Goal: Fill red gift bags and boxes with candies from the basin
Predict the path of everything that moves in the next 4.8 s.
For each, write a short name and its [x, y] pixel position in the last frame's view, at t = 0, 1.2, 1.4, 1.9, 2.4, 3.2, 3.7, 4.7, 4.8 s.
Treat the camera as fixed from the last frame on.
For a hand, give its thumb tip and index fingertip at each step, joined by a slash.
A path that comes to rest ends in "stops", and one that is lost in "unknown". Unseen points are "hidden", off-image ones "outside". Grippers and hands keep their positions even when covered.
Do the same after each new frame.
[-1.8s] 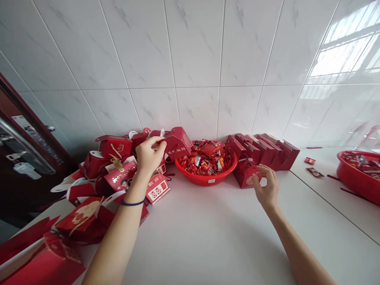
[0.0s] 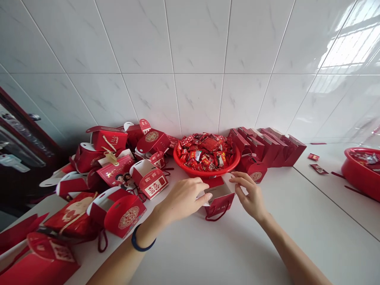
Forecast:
red gift box with round gold emblem: [218, 199] [207, 208] [206, 208] [204, 204] stops
large red snack packet with gold print: hidden hidden hidden hidden hidden [212, 147] [212, 151] [219, 148] [218, 148]
left hand: [211, 193]/[207, 197] [203, 223]/[202, 187] [198, 223]/[200, 189] [196, 199]/[198, 183] [194, 164]/[193, 156] [199, 164]/[201, 152] [208, 152]/[207, 156] [206, 145]/[206, 147] [208, 147]/[208, 147]
right hand: [236, 183]/[228, 182] [221, 212]/[217, 190] [218, 209]/[214, 188] [222, 193]/[219, 179] [219, 151]/[218, 150] [212, 161]/[219, 155] [207, 144]/[213, 148] [215, 144]/[218, 143] [214, 145]/[216, 143]

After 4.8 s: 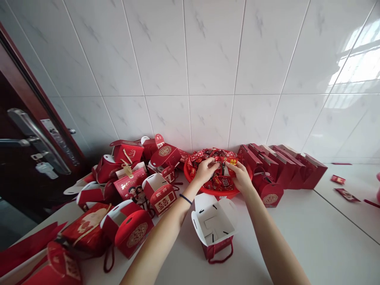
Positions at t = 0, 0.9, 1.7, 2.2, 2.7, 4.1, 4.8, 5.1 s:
large red snack packet with gold print: [230, 165] [239, 164] [237, 165] [236, 163] [224, 167] [240, 177] [236, 185] [230, 183]
red and white candy packet: hidden hidden hidden hidden [202, 172] [215, 174] [214, 199] [211, 212]
red dotted candy packet: hidden hidden [217, 175] [207, 161] [198, 168] [197, 176] [198, 173] [203, 178]
left hand: [219, 163]/[219, 163] [202, 160]/[204, 153] [221, 181]/[221, 177] [211, 161]/[211, 160] [209, 169]/[210, 163] [211, 174]/[209, 184] [202, 174]/[207, 171] [208, 178]/[206, 162]
right hand: [226, 162]/[228, 160] [235, 157]/[237, 157] [235, 158]/[237, 158] [234, 158]/[234, 155] [221, 162]/[219, 160] [224, 173]/[226, 184] [219, 190]/[228, 199] [216, 183]/[215, 188]

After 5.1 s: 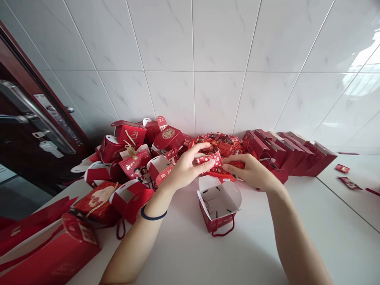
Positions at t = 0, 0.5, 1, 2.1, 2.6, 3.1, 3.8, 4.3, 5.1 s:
large red snack packet with gold print: [236, 166] [241, 164] [229, 166] [214, 172] [217, 170] [224, 163] [228, 164] [227, 165] [218, 206]
red and white candy packet: [217, 193] [211, 212] [211, 212] [211, 212] [211, 212] [211, 212] [211, 212] [211, 212] hidden
red dotted candy packet: [210, 160] [217, 164] [218, 210] [218, 210] [218, 210] [218, 210] [218, 210] [218, 210] hidden
left hand: [213, 161]/[212, 145] [221, 172]/[222, 163] [215, 170]/[217, 164] [215, 157]/[213, 161] [216, 155]/[215, 156] [222, 166]/[219, 171] [224, 170]/[204, 176] [225, 173]/[220, 177] [209, 177]/[206, 180]
right hand: [221, 166]/[220, 171] [227, 162]/[224, 167] [222, 167]/[221, 166] [218, 179]/[216, 174] [221, 170]/[219, 170] [227, 157]/[224, 159] [231, 154]/[229, 153] [231, 157]/[231, 156] [226, 183]/[223, 183]

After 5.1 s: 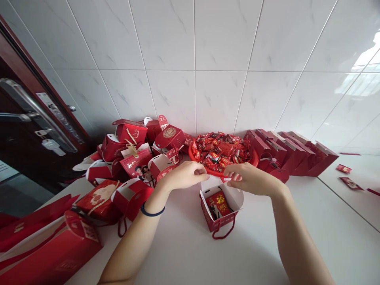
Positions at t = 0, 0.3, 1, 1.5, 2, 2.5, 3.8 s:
left hand: [210, 176]/[207, 179] [209, 191]/[206, 186] [212, 227]/[221, 212] [217, 208]/[218, 195] [216, 204]/[212, 193] [216, 203]/[211, 194] [229, 181]/[232, 167]
right hand: [228, 182]/[225, 182] [240, 202]/[230, 183] [228, 200]/[228, 185] [228, 212]/[221, 201] [234, 188]/[236, 188] [229, 204]/[235, 205] [218, 183]/[228, 187]

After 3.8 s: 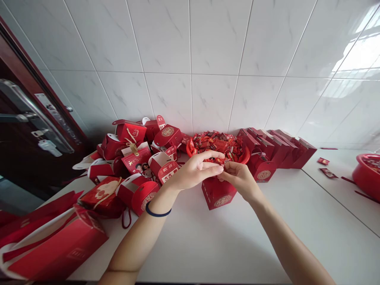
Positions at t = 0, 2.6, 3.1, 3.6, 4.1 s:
red gift box with round gold emblem: [218, 191] [283, 171] stops
red gift box with white character label: [164, 169] [164, 169] [169, 172] [220, 197] [215, 195]
left hand: [224, 168]/[226, 158] [261, 258]/[267, 257] [171, 169]/[167, 172] [217, 205]/[224, 211] [217, 212]/[221, 210]
right hand: [214, 172]/[223, 176] [257, 164]/[254, 163] [247, 169]/[244, 171] [228, 189]/[220, 181] [228, 200]/[219, 177]

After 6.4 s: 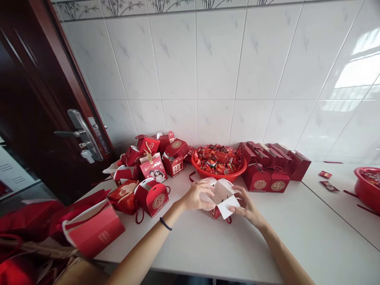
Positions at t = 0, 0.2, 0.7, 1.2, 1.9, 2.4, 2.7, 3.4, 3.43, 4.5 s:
handful of red wrapped candies: hidden hidden [205, 162] [207, 158] [232, 158] [228, 157] [224, 159] [238, 155] stops
left hand: [214, 209]/[214, 200] [210, 182]/[211, 182] [208, 163]/[208, 164] [209, 150]/[208, 154] [216, 163]/[216, 155] [214, 156]/[216, 155] [214, 158]/[217, 154] [223, 173]/[231, 172] [223, 173]/[231, 172] [216, 157]/[219, 157]
right hand: [231, 206]/[232, 189] [243, 196]/[239, 183] [243, 196]/[242, 188] [238, 175]/[238, 174] [230, 153]/[231, 156] [222, 154]/[223, 157] [220, 155]/[223, 158] [241, 150]/[240, 152] stops

